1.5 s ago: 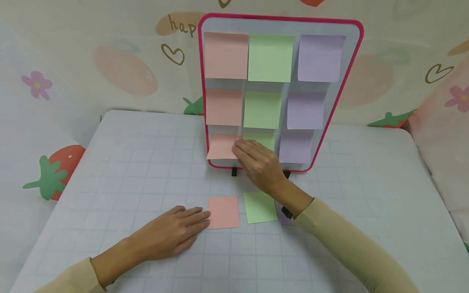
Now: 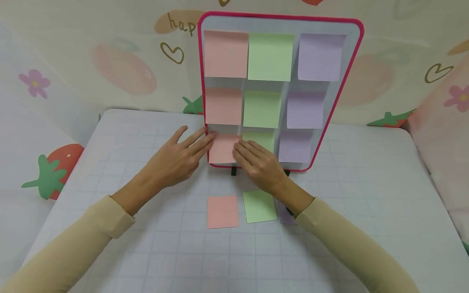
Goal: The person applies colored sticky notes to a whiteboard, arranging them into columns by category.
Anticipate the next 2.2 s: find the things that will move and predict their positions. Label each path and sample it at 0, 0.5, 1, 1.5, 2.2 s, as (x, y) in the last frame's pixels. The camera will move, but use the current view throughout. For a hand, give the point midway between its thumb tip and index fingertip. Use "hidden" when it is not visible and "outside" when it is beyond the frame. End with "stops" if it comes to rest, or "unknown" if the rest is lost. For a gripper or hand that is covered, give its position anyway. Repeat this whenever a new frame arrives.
right hand: (234, 151) (223, 156) (228, 151) (232, 153) (234, 154)

